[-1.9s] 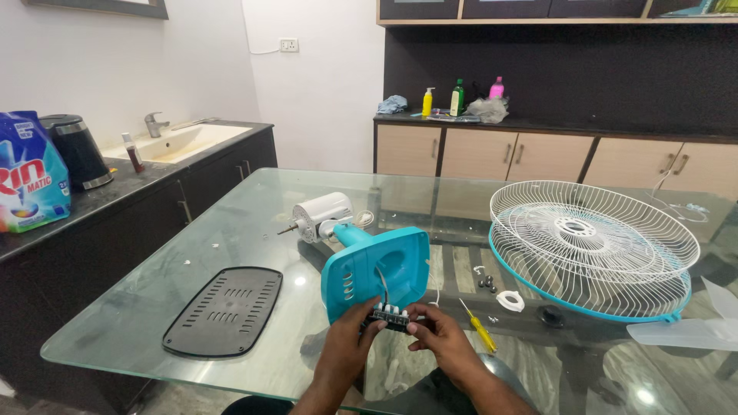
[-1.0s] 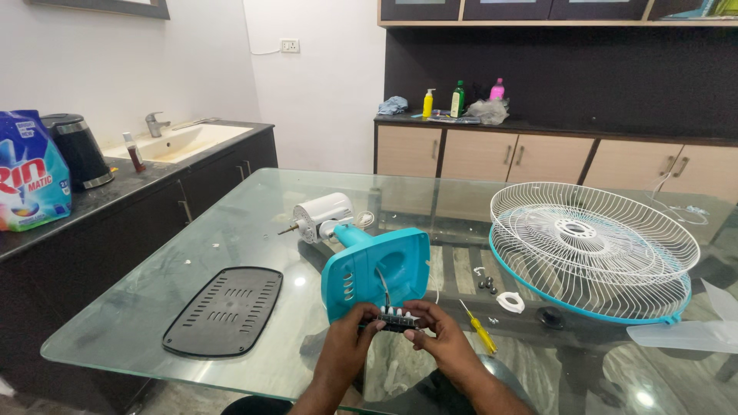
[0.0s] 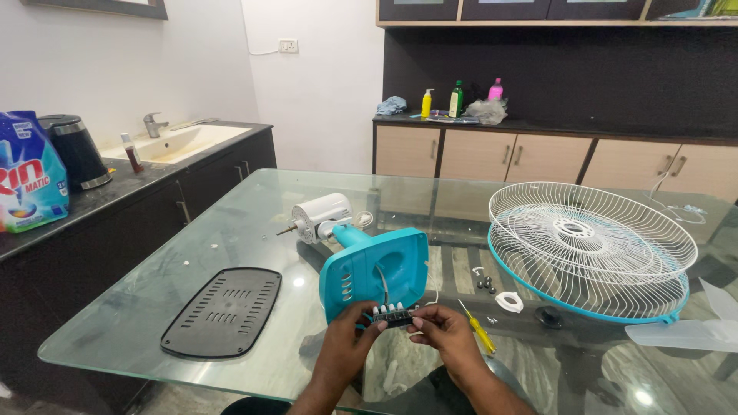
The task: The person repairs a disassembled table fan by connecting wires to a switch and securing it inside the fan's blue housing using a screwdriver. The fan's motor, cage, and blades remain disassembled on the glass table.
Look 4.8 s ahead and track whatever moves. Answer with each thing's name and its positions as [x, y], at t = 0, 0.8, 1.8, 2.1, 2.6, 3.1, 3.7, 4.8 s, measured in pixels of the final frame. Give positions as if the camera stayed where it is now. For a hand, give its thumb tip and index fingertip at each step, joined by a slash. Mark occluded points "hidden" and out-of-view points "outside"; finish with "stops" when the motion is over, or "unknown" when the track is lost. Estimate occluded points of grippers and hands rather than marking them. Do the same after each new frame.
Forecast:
left hand: [385, 323]/[377, 306] [384, 326]/[384, 312] [382, 327]/[383, 302] [382, 326]/[385, 302] [382, 325]/[384, 302] [382, 326]/[387, 310] [382, 327]/[389, 314] [390, 338]/[393, 320]
right hand: [417, 319]/[413, 316] [420, 318]/[415, 317] [409, 327]/[406, 303] [408, 332]/[406, 301] [410, 333]/[409, 302] [413, 325]/[414, 300] [416, 324]/[411, 305] [407, 333]/[406, 313]

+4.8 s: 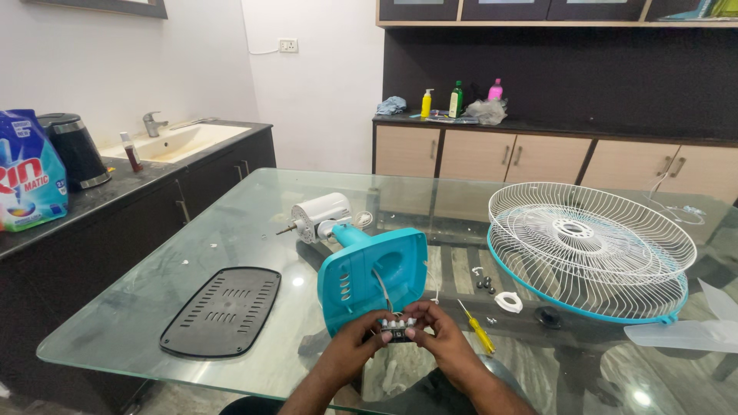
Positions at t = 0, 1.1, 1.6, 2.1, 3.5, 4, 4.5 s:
right hand: [406, 333]/[405, 313] [409, 328]/[410, 310] [404, 332]/[402, 312] [404, 335]/[405, 317] [411, 322]/[415, 302] [397, 342]/[403, 311] [399, 345]/[406, 323]

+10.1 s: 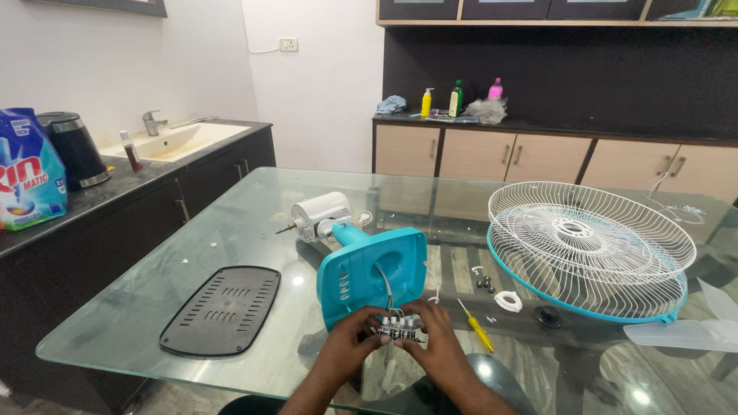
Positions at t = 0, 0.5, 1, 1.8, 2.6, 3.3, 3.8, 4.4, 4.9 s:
right hand: [396, 345]/[406, 310] [396, 346]/[405, 313] [396, 347]/[401, 324] [397, 348]/[404, 328] [399, 341]/[404, 317] [396, 342]/[398, 321] [401, 335]/[409, 327] [395, 341]/[397, 316] [397, 341]/[398, 320]

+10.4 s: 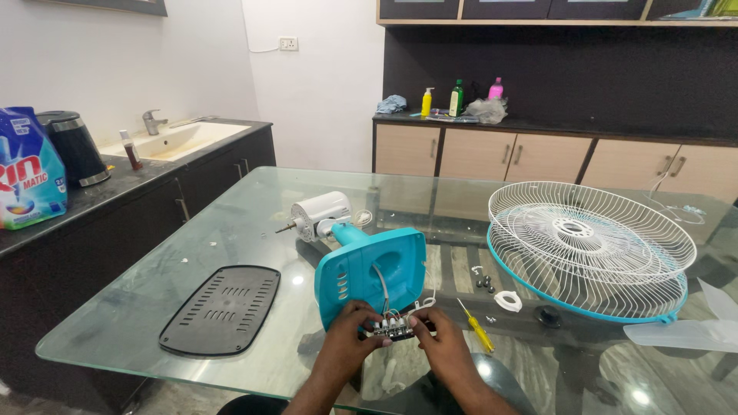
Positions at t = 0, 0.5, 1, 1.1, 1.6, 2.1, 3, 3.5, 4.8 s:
left hand: [390, 345]/[380, 322] [390, 342]/[376, 322] [390, 341]/[376, 323] [390, 342]/[376, 319] [390, 342]/[382, 315] [390, 342]/[384, 317] [391, 342]/[386, 315] [389, 327]/[380, 312] [389, 328]/[378, 305]

